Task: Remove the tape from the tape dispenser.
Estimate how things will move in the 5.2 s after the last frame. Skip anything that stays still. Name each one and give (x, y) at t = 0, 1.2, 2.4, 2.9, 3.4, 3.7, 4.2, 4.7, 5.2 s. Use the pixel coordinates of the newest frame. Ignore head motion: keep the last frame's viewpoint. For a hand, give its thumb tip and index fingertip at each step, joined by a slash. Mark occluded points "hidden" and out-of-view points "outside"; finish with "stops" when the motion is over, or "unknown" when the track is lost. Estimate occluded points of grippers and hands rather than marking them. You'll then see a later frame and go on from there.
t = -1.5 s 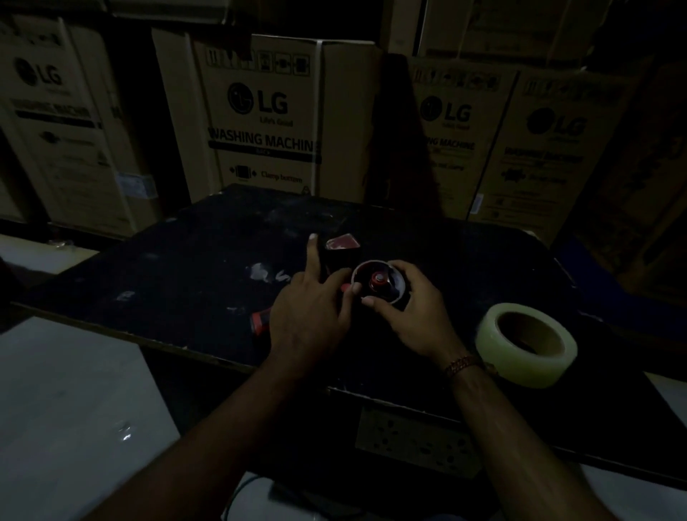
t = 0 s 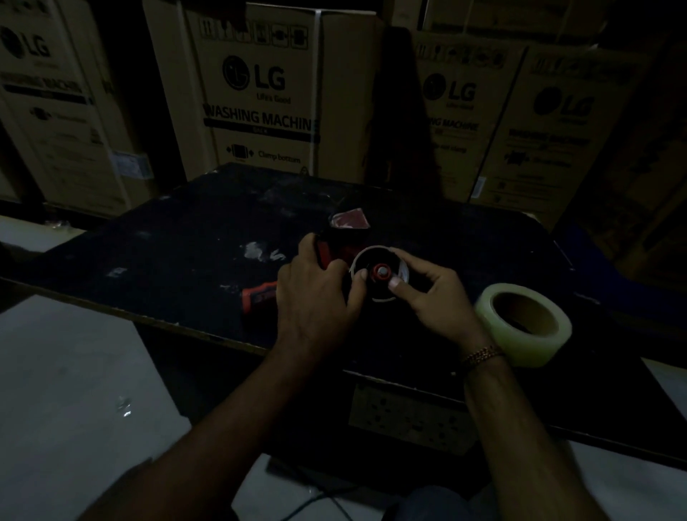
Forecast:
empty white tape core: (379, 274) (386, 281) (389, 282) (388, 278) (386, 277) (387, 275) (337, 238) (230, 241) (250, 253)
left hand: (361, 273)/(339, 290) (372, 278)/(361, 290) (371, 283)/(360, 298) (370, 277)/(361, 292) (365, 277)/(358, 285) (369, 268)/(361, 280) (314, 226)/(306, 260) (240, 229)/(191, 245) (248, 219)/(212, 245)
right hand: (392, 280)/(391, 251) (399, 285)/(396, 265) (403, 278)/(402, 263) (391, 275)/(403, 261) (397, 273)/(408, 255) (399, 266)/(402, 261) (374, 227)/(379, 228) (369, 246)/(378, 238) (406, 274)/(419, 254)

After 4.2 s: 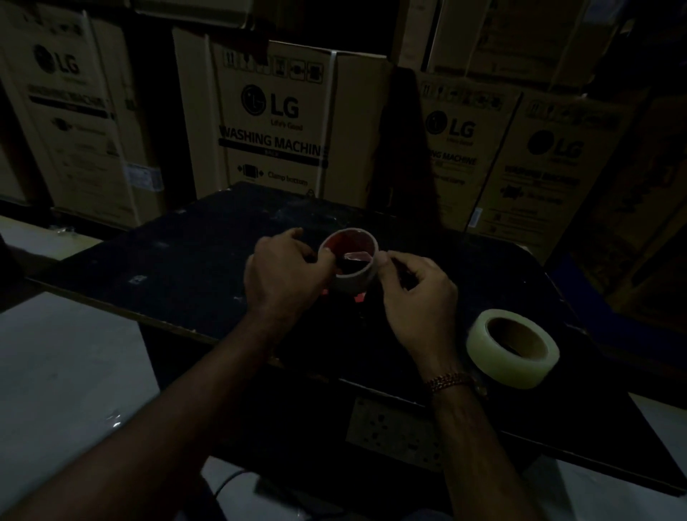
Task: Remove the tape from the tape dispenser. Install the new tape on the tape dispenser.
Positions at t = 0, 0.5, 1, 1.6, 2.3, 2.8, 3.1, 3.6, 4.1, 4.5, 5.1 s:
empty white tape core: (349, 259) (250, 256) (267, 268) (279, 271) (259, 274) stops
full roll of clear tape: (512, 348) (512, 348) (512, 348) (503, 339) (497, 336) (458, 319) (453, 324) (454, 331) (454, 337) stops
left hand: (328, 247)/(318, 277) (257, 245)/(212, 257) (266, 237)/(230, 258) (287, 253)/(261, 267) (352, 276)/(338, 250) (447, 321)/(445, 318) (440, 340)/(437, 321) (443, 356)/(442, 329) (440, 350)/(442, 337) (444, 351)/(447, 341) (445, 336)/(447, 338)
right hand: (383, 251)/(386, 252) (376, 267)/(384, 261) (409, 295)/(421, 277) (481, 335)/(492, 322) (483, 345)/(491, 316) (463, 334)/(488, 313) (458, 341)/(480, 308) (448, 330)/(455, 297) (459, 319)/(462, 315) (464, 309)/(463, 310) (470, 295)/(469, 297)

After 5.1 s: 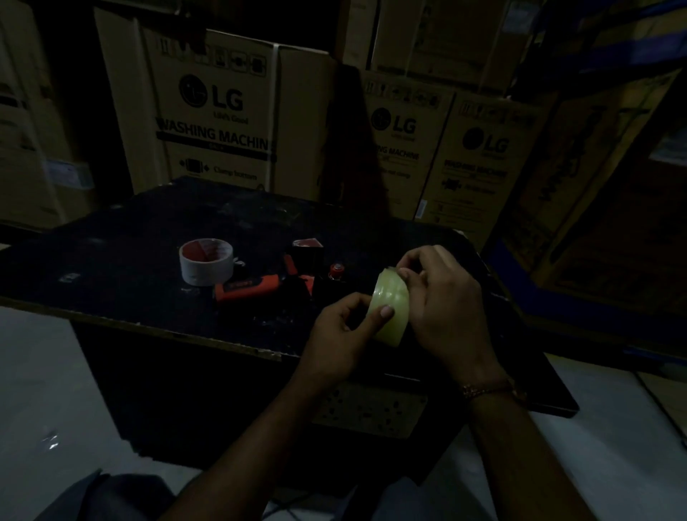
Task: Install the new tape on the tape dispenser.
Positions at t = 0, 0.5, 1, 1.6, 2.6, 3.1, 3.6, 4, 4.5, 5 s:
left hand: (386, 306)/(388, 308) (394, 314)/(394, 312) (400, 312)/(393, 311) (404, 308)/(397, 308) (399, 299)/(398, 302) (400, 301)/(401, 305) (401, 293)/(403, 302) (402, 290)/(402, 299) (403, 290)/(401, 303) (405, 296)/(401, 303)
right hand: (404, 267)/(403, 269) (407, 283)/(407, 286) (405, 276)/(408, 279) (405, 276)/(411, 279) (401, 276)/(404, 275) (407, 274)/(408, 272) (408, 272)/(410, 272) (411, 268)/(413, 268) (416, 264)/(413, 259) (414, 270)/(433, 221)

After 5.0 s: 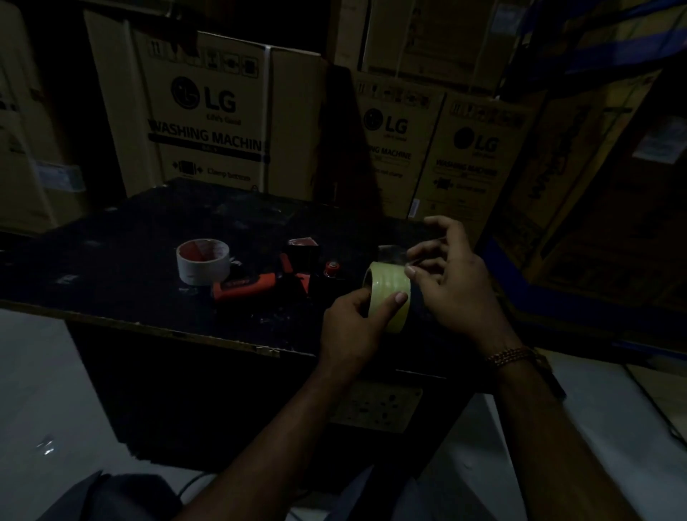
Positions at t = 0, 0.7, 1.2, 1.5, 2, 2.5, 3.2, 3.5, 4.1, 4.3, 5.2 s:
full roll of clear tape: (388, 295) (370, 281) (385, 274) (372, 263) (346, 275) (342, 284) (344, 280) (351, 291) (354, 295) (359, 291) (352, 290)
red and black tape dispenser: (291, 279) (291, 279) (291, 279) (295, 276) (294, 276) (295, 273) (298, 269) (306, 277) (306, 282) (308, 292) (297, 291)
left hand: (399, 291)/(396, 299) (385, 289)/(381, 290) (368, 281)/(335, 270) (284, 253)/(268, 273) (297, 266)/(279, 287) (308, 256)/(298, 284) (323, 260)/(300, 280) (322, 268)/(299, 278) (339, 268)/(289, 307) (334, 283)/(314, 311) (326, 281)/(315, 313)
right hand: (407, 266)/(425, 219) (374, 282)/(427, 244) (401, 271)/(440, 242) (398, 258)/(427, 249) (374, 271)/(398, 252) (369, 281)/(386, 262) (374, 273)/(357, 274) (379, 266)/(359, 274) (386, 277)/(360, 281) (387, 264)/(362, 271) (374, 264)/(356, 269)

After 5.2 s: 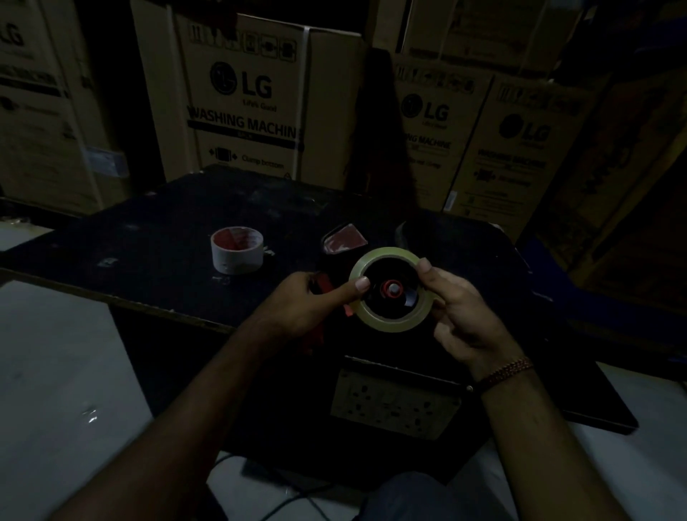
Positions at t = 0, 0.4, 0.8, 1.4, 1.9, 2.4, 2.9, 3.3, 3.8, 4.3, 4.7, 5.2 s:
full roll of clear tape: (392, 289) (392, 292) (394, 298) (406, 297) (413, 304) (405, 300) (406, 301) (416, 300) (415, 298) (419, 296) (420, 298) (413, 293)
red and black tape dispenser: (335, 288) (335, 290) (338, 291) (353, 278) (361, 284) (356, 282) (358, 281) (373, 274) (369, 271) (367, 272) (367, 273) (361, 270)
left hand: (366, 278)/(351, 311) (367, 281)/(351, 312) (371, 287)/(349, 317) (388, 266)/(336, 295) (391, 291)/(343, 298) (389, 285)/(341, 289) (359, 248)/(338, 290) (366, 233)/(353, 275) (349, 243)/(345, 242) (377, 273)/(344, 235) (375, 276)/(343, 236) (371, 272)/(336, 236)
right hand: (419, 261)/(396, 266) (417, 265)/(396, 268) (419, 271)/(397, 273) (441, 287)/(419, 282) (445, 280)/(434, 283) (383, 251)/(396, 211) (383, 244)/(378, 214) (404, 244)/(406, 215) (403, 241)/(404, 213) (459, 221)/(469, 214) (453, 267)/(518, 266) (434, 274)/(437, 267)

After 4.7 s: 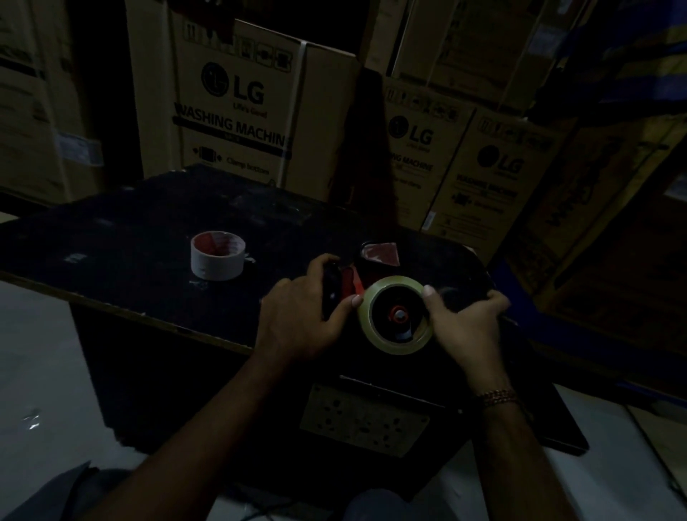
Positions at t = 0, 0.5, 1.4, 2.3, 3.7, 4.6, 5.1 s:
full roll of clear tape: (397, 315) (392, 310) (390, 309) (378, 313) (375, 310) (387, 301) (392, 303)
red and black tape dispenser: (349, 288) (343, 285) (342, 284) (340, 285) (335, 282) (343, 278) (346, 283)
left hand: (356, 292)/(327, 250) (352, 288)/(321, 249) (352, 286)/(318, 248) (350, 287)/(319, 247) (342, 290)/(313, 240) (352, 289)/(319, 242) (352, 290)/(314, 230)
right hand: (431, 288)/(490, 291) (412, 293)/(415, 287) (405, 276)/(399, 271) (360, 272)/(372, 266) (340, 217)/(341, 222) (382, 164)/(380, 171) (416, 175)/(413, 187)

